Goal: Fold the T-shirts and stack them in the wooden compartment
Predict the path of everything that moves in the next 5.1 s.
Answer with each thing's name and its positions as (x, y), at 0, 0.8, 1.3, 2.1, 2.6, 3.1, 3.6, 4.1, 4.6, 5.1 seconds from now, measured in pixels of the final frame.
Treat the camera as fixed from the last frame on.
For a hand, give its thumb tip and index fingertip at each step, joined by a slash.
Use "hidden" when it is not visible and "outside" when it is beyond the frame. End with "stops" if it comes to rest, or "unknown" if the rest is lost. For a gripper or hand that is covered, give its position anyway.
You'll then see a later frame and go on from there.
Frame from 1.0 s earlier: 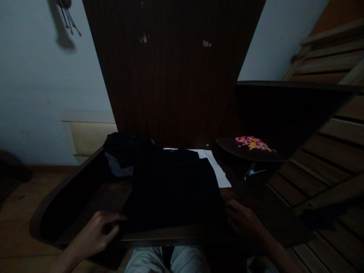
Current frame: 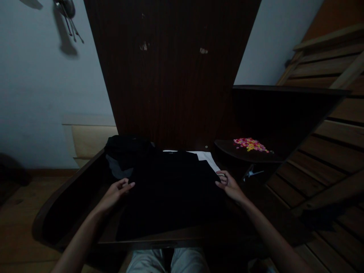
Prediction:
black T-shirt with white and yellow print: (173, 193) (174, 195) (172, 195) (173, 194) (175, 195) (176, 199) (176, 198) (177, 200) (177, 198) (170, 192)
left hand: (136, 183)/(127, 188) (135, 175)/(131, 179) (143, 157)/(139, 161) (153, 149)/(152, 150) (170, 142)/(168, 144) (174, 147)/(176, 149) (176, 151)/(177, 149) (175, 148)/(176, 145) (174, 173)/(176, 174) (171, 233)/(180, 206)
right hand: (215, 182)/(217, 174) (212, 175)/(213, 170) (204, 161)/(206, 161) (193, 152)/(196, 153) (182, 143)/(183, 145) (176, 147)/(177, 149) (180, 149)/(176, 148) (179, 145)/(175, 146) (184, 135)/(181, 134) (196, 128)/(193, 127)

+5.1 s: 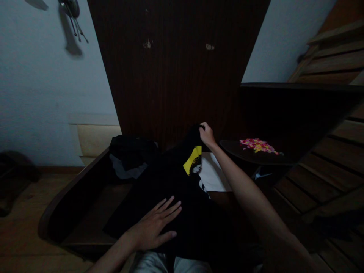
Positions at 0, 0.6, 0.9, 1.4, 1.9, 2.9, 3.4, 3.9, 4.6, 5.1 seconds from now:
left hand: (174, 236)/(184, 208) (146, 194)/(149, 191) (166, 211)/(167, 213) (211, 198)/(202, 193) (198, 173)/(194, 168) (186, 161)/(185, 162) (183, 159)/(186, 159) (178, 154)/(181, 159) (184, 163)/(183, 158) (185, 167)/(184, 154)
right hand: (201, 128)/(198, 127) (219, 136)/(217, 136) (219, 137)/(218, 137) (216, 138)/(215, 137) (217, 139)/(216, 139) (215, 139)/(213, 139) (217, 139)/(214, 138) (215, 143)/(214, 142) (214, 161)/(213, 161) (187, 163)/(181, 159)

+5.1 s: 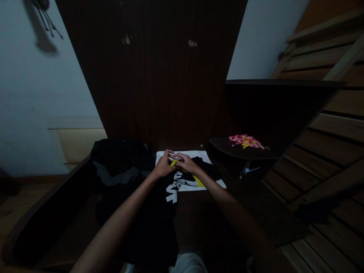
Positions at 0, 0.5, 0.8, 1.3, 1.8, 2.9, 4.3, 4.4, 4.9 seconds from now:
black T-shirt with white and yellow print: (159, 199) (155, 202) (155, 203) (159, 194) (156, 191) stops
left hand: (175, 168)/(174, 155) (166, 185)/(160, 185) (160, 192)/(158, 195) (166, 203)/(159, 203) (137, 195)/(139, 193) (124, 197)/(125, 191) (96, 222)/(106, 202) (102, 220)/(107, 206) (113, 212)/(116, 206)

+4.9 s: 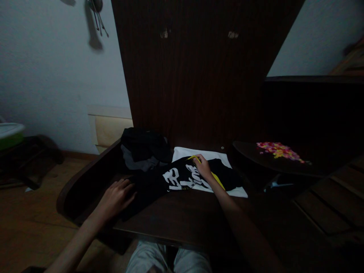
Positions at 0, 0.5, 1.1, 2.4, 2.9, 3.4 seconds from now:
left hand: (133, 192)/(135, 188) (120, 161)/(117, 158) (129, 167)/(127, 168) (132, 160)/(126, 164) (116, 153)/(118, 159) (128, 155)/(126, 155)
right hand: (195, 158)/(193, 159) (192, 158)/(191, 159) (201, 167)/(205, 164) (220, 171)/(224, 170) (234, 167)/(234, 166) (217, 165)/(220, 164)

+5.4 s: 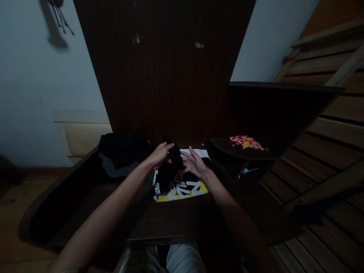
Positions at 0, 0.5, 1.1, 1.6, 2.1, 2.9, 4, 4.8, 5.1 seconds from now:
black T-shirt with white and yellow print: (179, 176) (192, 177) (190, 178) (194, 174) (193, 176) (194, 176) (195, 177) (189, 155) (187, 164)
left hand: (175, 144)/(174, 146) (198, 167)/(197, 166) (179, 195)/(186, 188) (179, 195)/(186, 185) (178, 195)/(186, 187) (175, 199)/(185, 192) (176, 172)/(176, 166) (169, 154)/(170, 141) (169, 166)/(169, 158)
right hand: (189, 147)/(175, 154) (208, 169)/(205, 161) (206, 174)/(206, 162) (215, 163)/(205, 152) (213, 175)/(207, 158) (217, 178)/(212, 166) (213, 171)/(219, 170) (210, 154)/(211, 152) (205, 165)/(208, 161)

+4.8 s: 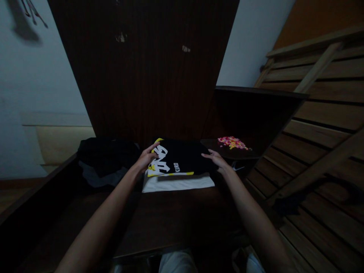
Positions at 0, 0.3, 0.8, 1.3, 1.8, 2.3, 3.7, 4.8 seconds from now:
black T-shirt with white and yellow print: (179, 158) (178, 167) stops
left hand: (158, 158)/(159, 145) (159, 171)/(158, 162) (159, 176)/(157, 163) (155, 169)/(157, 164) (156, 170)/(156, 161) (154, 167)/(154, 158) (167, 162)/(164, 156) (177, 178)/(171, 162)
right hand: (200, 156)/(201, 153) (195, 167)/(198, 163) (199, 168)/(201, 161) (196, 162)/(198, 159) (195, 163)/(197, 156) (195, 168)/(200, 160) (174, 165)/(177, 159) (173, 162)/(176, 156)

